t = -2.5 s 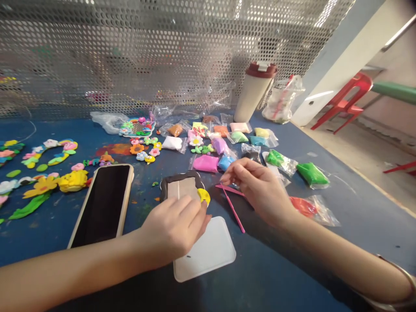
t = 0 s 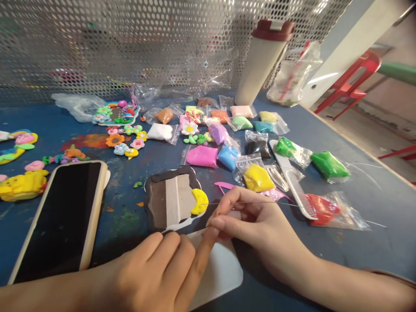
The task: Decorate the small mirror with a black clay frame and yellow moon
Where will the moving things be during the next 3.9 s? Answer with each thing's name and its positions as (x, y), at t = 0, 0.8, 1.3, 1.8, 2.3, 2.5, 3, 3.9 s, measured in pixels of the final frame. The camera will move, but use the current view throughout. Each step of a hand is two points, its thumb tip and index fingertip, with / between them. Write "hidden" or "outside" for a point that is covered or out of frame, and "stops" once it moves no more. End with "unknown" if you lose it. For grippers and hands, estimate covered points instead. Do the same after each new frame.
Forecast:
thin metal wire tool: (254, 203) (245, 206) (250, 207) (256, 211) (271, 230) (272, 231) (268, 229) (265, 226)
left hand: (200, 260)/(211, 237) (202, 255)/(211, 239) (200, 252)/(209, 238) (197, 253)/(215, 236) (200, 260)/(221, 241) (200, 260)/(222, 240) stops
right hand: (212, 223)/(222, 218) (217, 213)/(223, 218) (216, 212)/(223, 219) (229, 204)/(220, 204) (237, 222)/(225, 222) (237, 223)/(226, 226) (232, 223)/(219, 218) (235, 221)/(221, 216)

